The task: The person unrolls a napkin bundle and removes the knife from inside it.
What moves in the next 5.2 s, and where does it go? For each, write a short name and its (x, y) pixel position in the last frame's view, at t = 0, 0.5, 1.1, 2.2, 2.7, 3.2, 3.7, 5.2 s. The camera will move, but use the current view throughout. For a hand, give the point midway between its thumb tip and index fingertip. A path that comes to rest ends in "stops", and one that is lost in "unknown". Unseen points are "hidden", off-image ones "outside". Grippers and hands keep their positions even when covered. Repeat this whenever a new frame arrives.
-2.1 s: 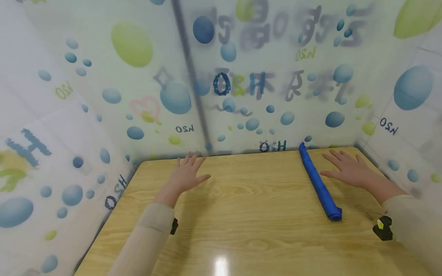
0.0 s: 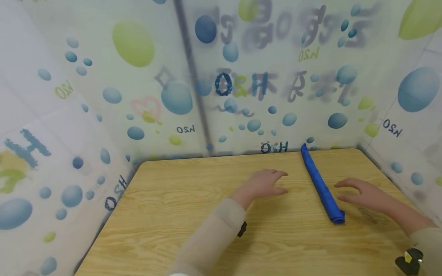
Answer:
blue cloth napkin: (321, 187) (321, 187) (321, 187) (319, 186) (314, 184) (312, 187) (308, 189) (304, 190)
left hand: (284, 183) (303, 188) (319, 198) (327, 202) (325, 205) (321, 206) (314, 207) (314, 215)
right hand: (333, 191) (336, 205) (337, 210) (335, 211) (335, 212) (335, 212) (334, 211) (326, 215)

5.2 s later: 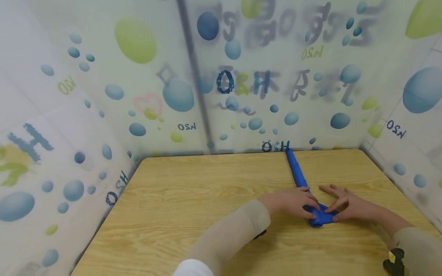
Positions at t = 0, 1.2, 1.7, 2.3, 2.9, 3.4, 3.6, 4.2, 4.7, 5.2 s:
blue cloth napkin: (305, 190) (298, 195) (297, 195) (295, 196) (293, 197) (291, 198) (291, 198) (289, 200) (286, 200) (283, 200)
left hand: (314, 215) (297, 218) (303, 215) (295, 219) (287, 219) (283, 223) (282, 225) (278, 226) (272, 223) (270, 216)

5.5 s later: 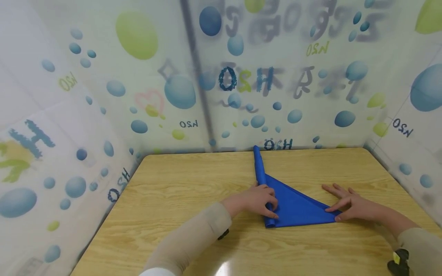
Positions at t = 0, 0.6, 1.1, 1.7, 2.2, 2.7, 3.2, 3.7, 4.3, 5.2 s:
blue cloth napkin: (285, 199) (281, 200) (278, 199) (277, 200) (275, 199) (273, 199) (272, 199) (269, 199) (267, 199) (264, 199)
left hand: (271, 216) (261, 214) (258, 217) (252, 217) (244, 216) (248, 214) (243, 213) (237, 212) (232, 216) (227, 217)

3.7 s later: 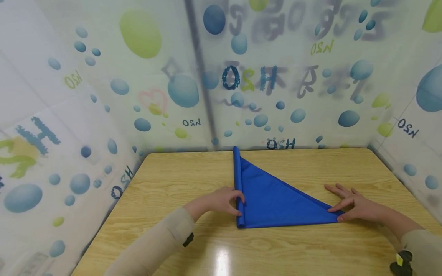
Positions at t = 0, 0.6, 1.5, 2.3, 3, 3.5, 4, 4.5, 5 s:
blue cloth napkin: (271, 199) (270, 198) (266, 198) (264, 198) (261, 198) (260, 198) (257, 199) stops
left hand: (239, 211) (234, 215) (230, 216) (228, 211) (220, 218) (214, 217) (211, 215) (213, 212) (206, 212)

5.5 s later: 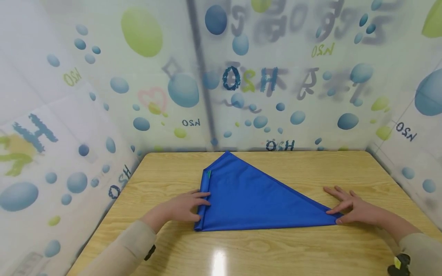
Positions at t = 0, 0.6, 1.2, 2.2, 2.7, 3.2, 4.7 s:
iridescent table knife: (209, 175) (208, 174) (207, 175) (204, 176) (201, 177) (194, 177) (184, 186)
left hand: (202, 212) (205, 214) (202, 214) (196, 214) (190, 214) (189, 213) (177, 214)

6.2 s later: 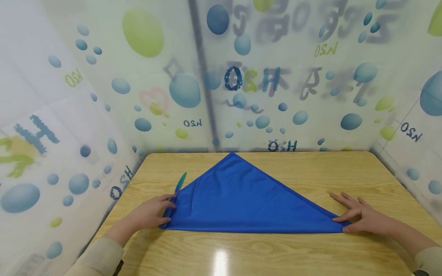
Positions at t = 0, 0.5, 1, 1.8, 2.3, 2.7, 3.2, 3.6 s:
iridescent table knife: (178, 189) (176, 190) (171, 191) (169, 193) (168, 195) (164, 197) stops
left hand: (169, 214) (167, 215) (161, 213) (162, 217) (159, 214) (154, 213) stops

